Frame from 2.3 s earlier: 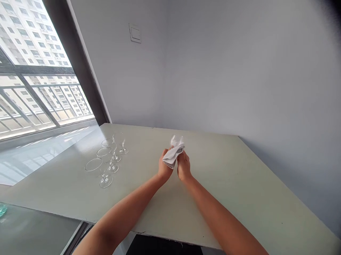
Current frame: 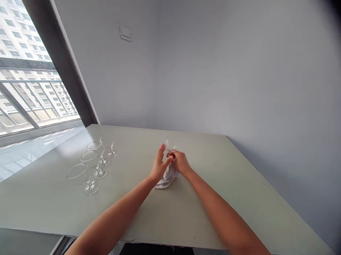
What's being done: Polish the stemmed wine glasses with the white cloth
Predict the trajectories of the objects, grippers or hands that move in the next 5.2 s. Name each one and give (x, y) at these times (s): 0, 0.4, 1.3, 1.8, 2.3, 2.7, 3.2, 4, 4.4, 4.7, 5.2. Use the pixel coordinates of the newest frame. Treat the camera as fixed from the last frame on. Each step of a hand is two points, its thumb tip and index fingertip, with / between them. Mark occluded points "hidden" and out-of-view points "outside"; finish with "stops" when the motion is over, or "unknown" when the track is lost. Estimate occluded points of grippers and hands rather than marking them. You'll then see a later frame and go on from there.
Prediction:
white cloth: (167, 178) (167, 178) (167, 178) (167, 184) (178, 174) (189, 170) (169, 167) (186, 180) (184, 187) (191, 158) (181, 158)
clear stemmed wine glass: (171, 151) (203, 143) stops
clear stemmed wine glass: (109, 146) (109, 146) (109, 146) (109, 149) (135, 149) (158, 148) (165, 158) (177, 165) (175, 166) (172, 163) (175, 165)
left hand: (171, 157)/(165, 146) (180, 171)/(179, 161) (152, 151)/(147, 147) (119, 145)/(109, 145) unknown
right hand: (171, 155)/(169, 156) (200, 147)/(199, 149) (201, 154)/(202, 160) (179, 177)/(177, 173) (186, 166)/(184, 169) (194, 159)/(195, 158) (168, 165)/(166, 164) (185, 165)/(184, 168) (182, 176)/(181, 178) (195, 162)/(185, 156) (182, 157)/(176, 157)

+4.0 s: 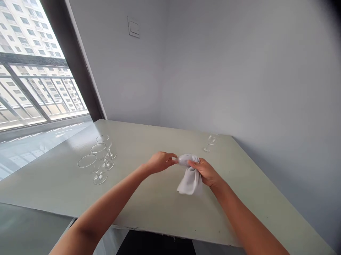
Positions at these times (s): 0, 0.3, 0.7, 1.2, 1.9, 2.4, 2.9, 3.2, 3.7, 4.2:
white cloth: (190, 175) (187, 181) (195, 154) (185, 153) (181, 164) (178, 172) (183, 176) (185, 173) (174, 172) (166, 197)
clear stemmed wine glass: (181, 160) (179, 161) (176, 159) (179, 160) (177, 154) (178, 147) (174, 149) (162, 143) (158, 144) (171, 147)
left hand: (177, 164)/(176, 164) (175, 163)/(176, 161) (171, 161)/(168, 167) (174, 167)/(172, 170) (174, 158)/(175, 156) (174, 151)/(178, 150) (176, 156)/(175, 148) (166, 148)/(166, 145) (167, 148)/(168, 148) (176, 157)/(177, 156)
right hand: (189, 161)/(187, 164) (186, 171)/(184, 173) (199, 159)/(189, 153) (186, 153)/(180, 153) unknown

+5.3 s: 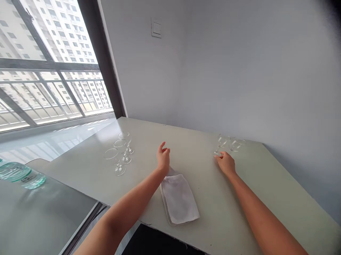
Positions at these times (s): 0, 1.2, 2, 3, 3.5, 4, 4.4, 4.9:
white cloth: (179, 198) (172, 194) (204, 158) (203, 181) (200, 181) (196, 160) (199, 158) (193, 162)
clear stemmed wine glass: (127, 142) hidden (184, 149) (192, 169) (196, 173) (192, 164) (197, 157) (195, 149)
right hand: (216, 155)/(220, 152) (166, 192)/(168, 184) (204, 157)/(202, 156) (202, 177)/(201, 178) (204, 186)/(201, 187) (195, 175)/(190, 164) (205, 150)/(202, 152) (192, 157)/(189, 157)

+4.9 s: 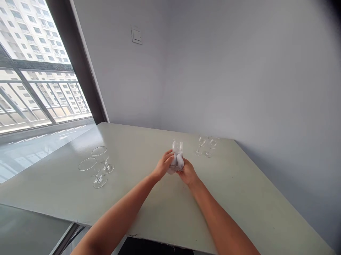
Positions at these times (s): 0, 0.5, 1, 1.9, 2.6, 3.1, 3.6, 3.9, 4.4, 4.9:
white cloth: (176, 163) (174, 162) (168, 163) (178, 191) (178, 191) (178, 191) (178, 191) (172, 187) (187, 181) (172, 174)
clear stemmed wine glass: (177, 150) (162, 150) (151, 148) (187, 156) (224, 147) stops
clear stemmed wine glass: (93, 171) (93, 171) (93, 171) (93, 171) (93, 171) (93, 171) (93, 171) (97, 170) (98, 169) (170, 155)
left hand: (174, 157)/(178, 155) (167, 154)/(166, 152) (160, 149)/(161, 148) (182, 167)/(179, 154) (184, 177)/(187, 172) (184, 176)/(186, 169) (107, 182)/(95, 185) (109, 177)/(95, 173) (107, 174)/(104, 172) (167, 163)/(168, 161)
right hand: (176, 159)/(173, 159) (176, 159)/(175, 164) (170, 163)/(167, 157) (185, 162)/(184, 164) (219, 152)/(219, 156) (218, 153)/(221, 153) (212, 165)/(211, 164) (174, 204)/(170, 201) (198, 165)/(198, 168) (187, 160)/(181, 157)

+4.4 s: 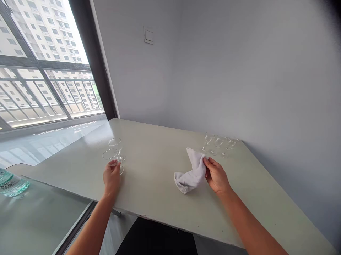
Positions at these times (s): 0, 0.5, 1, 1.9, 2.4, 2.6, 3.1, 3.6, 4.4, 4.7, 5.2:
white cloth: (192, 173) (179, 165) (177, 164) (187, 173) (185, 163) (188, 166) (186, 159) (184, 162) (179, 155) (187, 155) (169, 156)
clear stemmed wine glass: (112, 159) (177, 149) (174, 158) (183, 165) (183, 167) (183, 161) (178, 157) (180, 160) (178, 158) (181, 156) (167, 145)
left hand: (120, 163)/(117, 161) (173, 157)/(174, 155) (172, 158)/(175, 154) (179, 167)/(180, 172) (180, 172)/(178, 170) (181, 168)/(181, 160) (175, 162)/(175, 153) (176, 165)/(178, 156) (176, 163)/(176, 165) (178, 165)/(179, 167) (167, 153)/(168, 157)
right hand: (203, 159)/(203, 163) (193, 153)/(188, 151) (180, 159)/(177, 163) (194, 168)/(189, 169) (183, 158)/(182, 165) (191, 151)/(187, 156) (189, 160)/(185, 160) (186, 169)/(183, 169) (178, 152)/(180, 157) (194, 143)/(193, 149) (173, 158)/(171, 161)

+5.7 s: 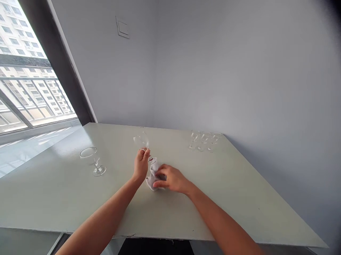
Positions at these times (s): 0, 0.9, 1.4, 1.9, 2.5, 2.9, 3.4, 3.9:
white cloth: (153, 174) (160, 196) (160, 196) (160, 196) (160, 191) (160, 188) (168, 164) (168, 167)
clear stemmed wine glass: (142, 142) (196, 145) (195, 147) stops
clear stemmed wine glass: (93, 160) (93, 160) (93, 160) (93, 160) (93, 159) (120, 149) (162, 152) (166, 162)
left hand: (150, 151)/(151, 156) (166, 162)/(166, 160) (157, 158)/(155, 151) (92, 168)/(78, 170) (102, 164)/(98, 160) (126, 155)/(125, 154) (156, 159)/(159, 158) (162, 164)/(163, 160)
right hand: (155, 180)/(156, 176) (192, 153)/(193, 157) (191, 155)/(195, 155) unknown

